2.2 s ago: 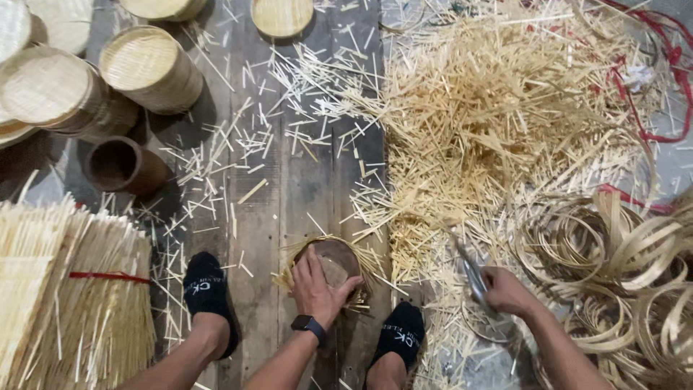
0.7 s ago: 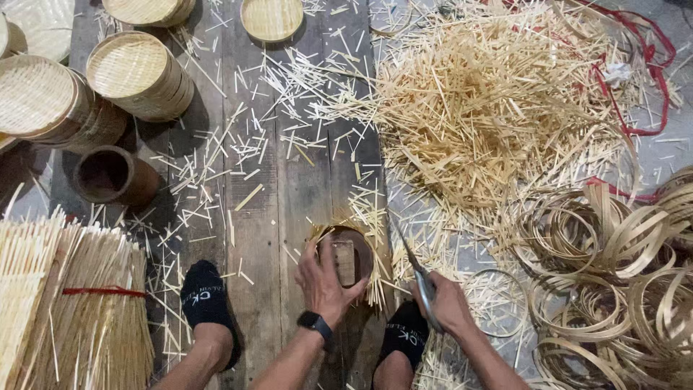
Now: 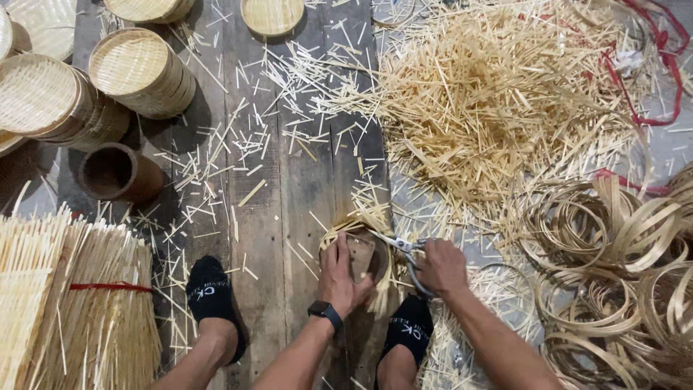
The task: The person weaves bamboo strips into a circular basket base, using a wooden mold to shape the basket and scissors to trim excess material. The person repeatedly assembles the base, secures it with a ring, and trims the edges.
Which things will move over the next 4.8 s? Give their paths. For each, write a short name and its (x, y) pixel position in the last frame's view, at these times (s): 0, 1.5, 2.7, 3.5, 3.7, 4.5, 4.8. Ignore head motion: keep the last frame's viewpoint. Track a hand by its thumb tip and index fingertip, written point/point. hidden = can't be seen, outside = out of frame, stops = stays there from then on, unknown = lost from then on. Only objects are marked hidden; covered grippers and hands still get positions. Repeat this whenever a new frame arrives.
metal scissors: (405, 249) (405, 246) (407, 243) (438, 230) (452, 220) (451, 230) (451, 230)
round wooden mold: (357, 256) (355, 257) (356, 258) (358, 266) (363, 273) stops
small woven bamboo basket: (354, 257) (354, 258) (356, 259) (358, 268) (365, 272) (360, 278) (362, 277)
left hand: (370, 276)/(340, 231) (377, 274)/(337, 231) (379, 280)/(367, 242) (368, 300)/(377, 259) (364, 252)/(344, 228) (329, 245)/(321, 241) (331, 268)/(323, 266)
right hand: (417, 262)/(432, 260) (415, 261)/(431, 241) (417, 258)/(430, 245) (439, 244)/(449, 235) (454, 253)/(476, 233) (391, 272)/(402, 267) (391, 276)/(391, 277)

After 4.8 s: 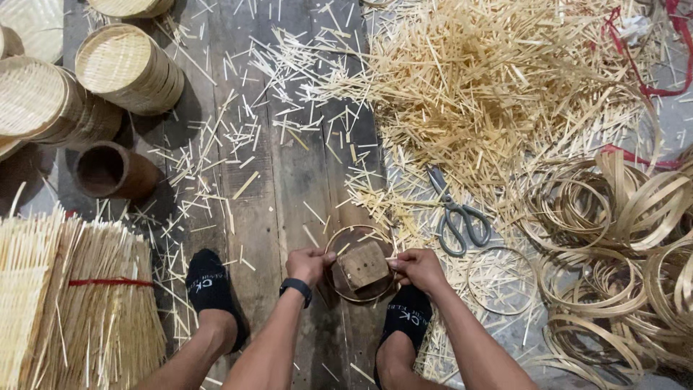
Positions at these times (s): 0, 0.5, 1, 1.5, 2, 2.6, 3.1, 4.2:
round wooden mold: (362, 264) (358, 250) (362, 263) (360, 257) (392, 263) (338, 242) (334, 241) hidden
small woven bamboo basket: (361, 263) (356, 251) (346, 252) (349, 235) (278, 156) (236, 22) stops
woven bamboo basket base: hidden hidden hidden hidden hidden hidden outside (332, 248)
left hand: (332, 257)/(324, 255) (344, 272)/(349, 272) (335, 258)/(335, 251) (327, 232)/(330, 242) (255, 210)/(261, 208) (249, 226)/(237, 209) (9, 296)/outside (295, 251)/(293, 246)
right hand: (392, 262)/(392, 263) (389, 268)/(387, 272) (379, 265)/(389, 243) (360, 264)/(375, 258) (418, 259)/(412, 256) (366, 250)/(363, 256) (370, 255)/(365, 270) (369, 248)/(374, 245)

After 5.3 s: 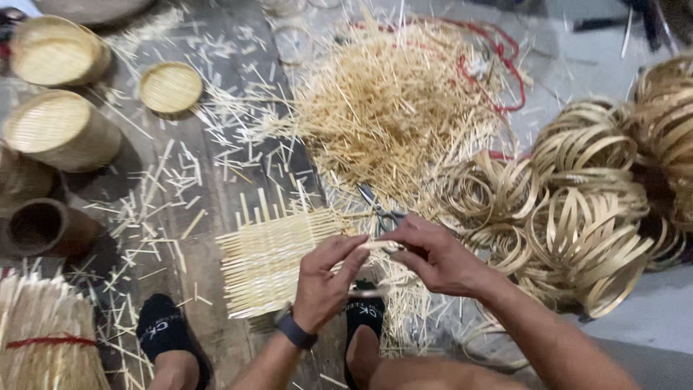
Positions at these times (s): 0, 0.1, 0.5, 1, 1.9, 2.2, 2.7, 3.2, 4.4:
woven bamboo basket base: (276, 260) (276, 260) (276, 260) (276, 260) (276, 260) (276, 260) (276, 260) (276, 260) (300, 226)
bamboo ring: (371, 266) (379, 275) (340, 339) (272, 258) (272, 256) (273, 260) (277, 261) (281, 259) (297, 239)
left hand: (363, 256)/(362, 236) (355, 257)/(359, 250) (269, 226)/(288, 281) (192, 236)/(224, 230) (214, 236)/(221, 232) (236, 260)/(232, 259) (245, 265)/(237, 264) (247, 267)/(241, 265) (277, 222)/(280, 221)
right hand: (400, 253)/(388, 238) (387, 242)/(382, 226) (295, 287)/(299, 278) (332, 202)/(316, 213) (312, 231)/(314, 226) (305, 242)/(309, 237) (307, 246)/(312, 240) (312, 245)/(317, 240) (278, 272)/(279, 254)

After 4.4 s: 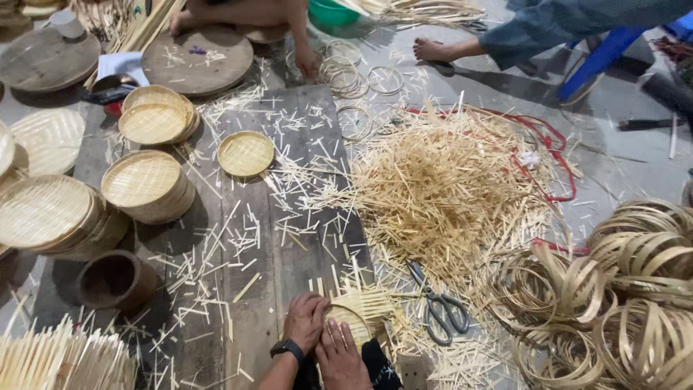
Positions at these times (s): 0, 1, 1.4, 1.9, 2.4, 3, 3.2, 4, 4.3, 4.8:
metal scissors: (433, 300) (433, 300) (431, 294) (419, 297) (410, 354) (390, 327) (398, 324) (392, 322) (382, 318) (386, 319)
round wooden mold: hidden hidden (348, 345) (345, 343) (341, 326) (349, 332) (347, 331) (342, 333) (350, 337) (351, 335)
woven bamboo basket base: (352, 316) (370, 358) (387, 365) (374, 326) (360, 308) (364, 315) (362, 314) (360, 318) (369, 319) (371, 317)
bamboo ring: (341, 325) (343, 334) (351, 345) hidden hidden hidden hidden hidden hidden hidden
left hand: (323, 305)/(325, 304) (344, 327)/(331, 306) outside/(365, 374) (356, 372)/(357, 319) (359, 332)/(326, 305) (365, 347)/(343, 306) (360, 355)/(349, 309) (360, 368)/(360, 327) (358, 377)/(367, 334) (359, 364)/(355, 318)
right hand: (318, 361)/(320, 339) (404, 281)/(408, 288) (444, 324)/(448, 322) (432, 328)/(436, 312) (409, 368)/(418, 352) (400, 340)/(412, 324) (413, 330)/(418, 320) (405, 326)/(414, 315) (399, 322)/(406, 313) (400, 327)/(407, 315)

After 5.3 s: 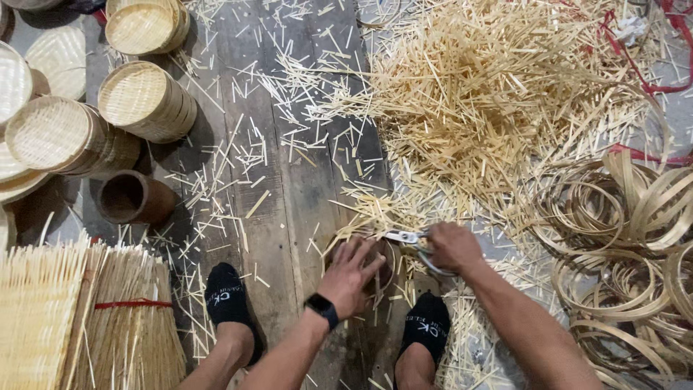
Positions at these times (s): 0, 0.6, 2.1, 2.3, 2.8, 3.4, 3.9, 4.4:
metal scissors: (416, 238) (420, 240) (418, 242) (415, 244) (493, 224) (433, 245) (431, 255) (477, 290)
left hand: (361, 295)/(379, 246) (378, 285)/(371, 246) (374, 279)/(354, 235) (375, 278)/(356, 233) (376, 261)/(342, 244) (385, 276)/(362, 246) (386, 276)/(362, 243) (370, 264)/(336, 256)
right hand: (428, 246)/(436, 241) (430, 253)/(446, 241) (425, 255)/(441, 243) (422, 255)/(434, 245) (486, 233)/(501, 247) (440, 259)/(454, 257) (446, 269)/(459, 262) (478, 306)/(491, 307)

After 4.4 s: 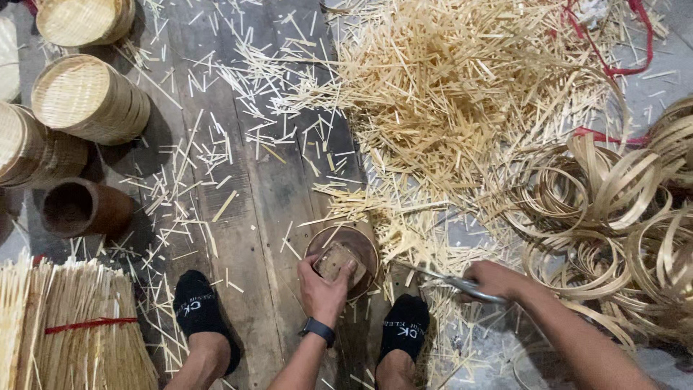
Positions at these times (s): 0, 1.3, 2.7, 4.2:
metal scissors: (457, 283) (444, 219) stops
round wooden mold: (341, 262) (362, 276) (369, 280) (355, 261)
woven bamboo basket base: (342, 262) (362, 273) (355, 256) (182, 10)
left hand: (350, 264)/(314, 256) (326, 241)/(322, 241) (339, 280)/(334, 268) (333, 264)/(336, 269)
right hand: (458, 298)/(471, 297) (388, 260)/(400, 247) (381, 275)/(390, 263) (389, 261)/(370, 251)

